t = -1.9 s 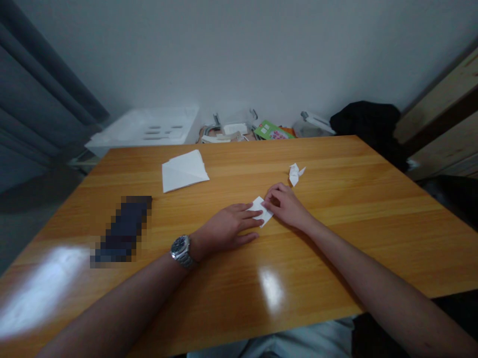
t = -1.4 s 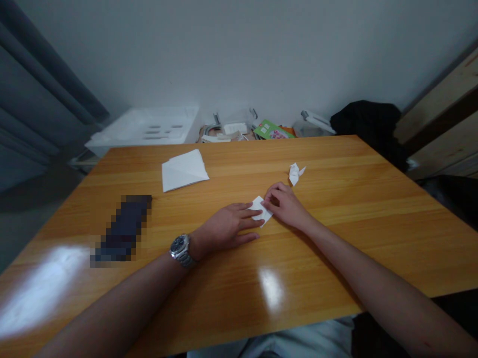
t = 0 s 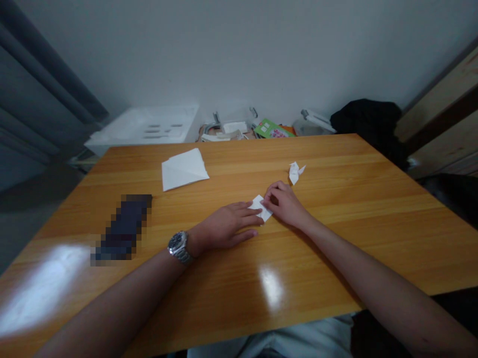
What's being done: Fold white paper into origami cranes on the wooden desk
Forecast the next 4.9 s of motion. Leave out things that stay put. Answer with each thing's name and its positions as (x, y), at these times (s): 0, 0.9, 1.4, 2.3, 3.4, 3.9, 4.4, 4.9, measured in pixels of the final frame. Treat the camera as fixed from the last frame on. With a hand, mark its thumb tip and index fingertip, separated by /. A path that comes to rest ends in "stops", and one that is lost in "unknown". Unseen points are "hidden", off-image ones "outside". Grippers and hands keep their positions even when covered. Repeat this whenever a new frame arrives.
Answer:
right hand: (263, 201)/(267, 202) (263, 200)/(267, 202) (263, 200)/(267, 202) (266, 202)/(267, 200) (276, 208)/(265, 203) (273, 215)/(263, 208) stops

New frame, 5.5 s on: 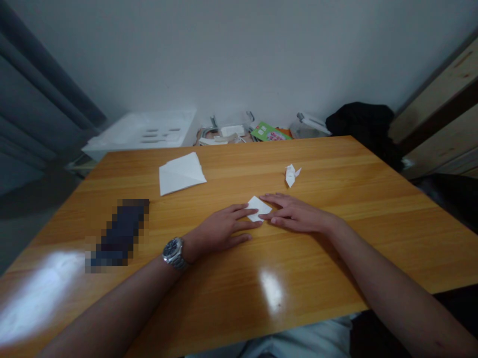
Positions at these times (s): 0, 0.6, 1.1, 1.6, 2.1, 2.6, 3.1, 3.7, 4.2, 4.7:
small folded white paper square: (258, 209) (257, 209) (256, 209) (257, 211) (254, 217) (250, 218) (253, 216) (258, 217) stops
left hand: (250, 238)/(261, 225) (251, 239)/(262, 225) (252, 238)/(263, 219) (248, 225)/(251, 217) (248, 218)/(249, 217) (247, 215)/(245, 216) (250, 221)/(253, 218) (258, 237)/(260, 221) (257, 237)/(263, 220) (257, 238)/(263, 224)
right hand: (273, 223)/(260, 218) (271, 209)/(260, 202) (270, 213)/(257, 206) (268, 218)/(257, 209) (263, 230)/(254, 215) (261, 222)/(252, 221) (260, 217)/(256, 218) (266, 209)/(261, 208) (263, 209)/(261, 207) (261, 210)/(258, 206)

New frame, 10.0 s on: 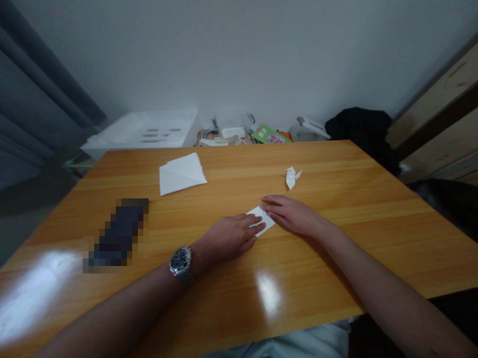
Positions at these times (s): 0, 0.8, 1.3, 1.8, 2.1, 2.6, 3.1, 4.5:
small folded white paper square: (260, 221) (260, 221) (253, 213) stops
left hand: (257, 238)/(266, 227) (256, 238)/(265, 226) (252, 234)/(258, 218) (251, 234)/(257, 218) (251, 234)/(256, 217) (247, 228)/(255, 217) (249, 231)/(258, 220) (251, 230)/(256, 218)
right hand: (270, 214)/(259, 209) (269, 213)/(257, 208) (266, 213)/(256, 204) (266, 219)/(254, 210) (267, 228)/(254, 213) (271, 239)/(257, 223) (268, 216)/(258, 212) (266, 208)/(261, 208)

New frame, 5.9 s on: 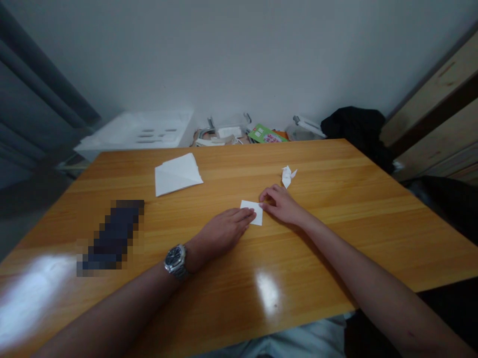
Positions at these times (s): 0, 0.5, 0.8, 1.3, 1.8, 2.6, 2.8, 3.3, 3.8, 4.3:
left hand: (248, 227)/(256, 217) (249, 229)/(256, 217) (248, 230)/(256, 217) (246, 228)/(254, 214) (244, 226)/(246, 215) (245, 223)/(247, 213) (245, 221)/(246, 212) (242, 213)/(241, 204) (249, 229)/(256, 216) (246, 224)/(249, 212)
right hand: (262, 203)/(262, 202) (263, 200)/(263, 199) (264, 200)/(262, 199) (258, 226)/(253, 213) (260, 225)/(253, 215) (259, 215)/(253, 213) (261, 210)/(254, 209) (261, 202)/(258, 204) (260, 205)/(260, 207) (259, 214)/(253, 209)

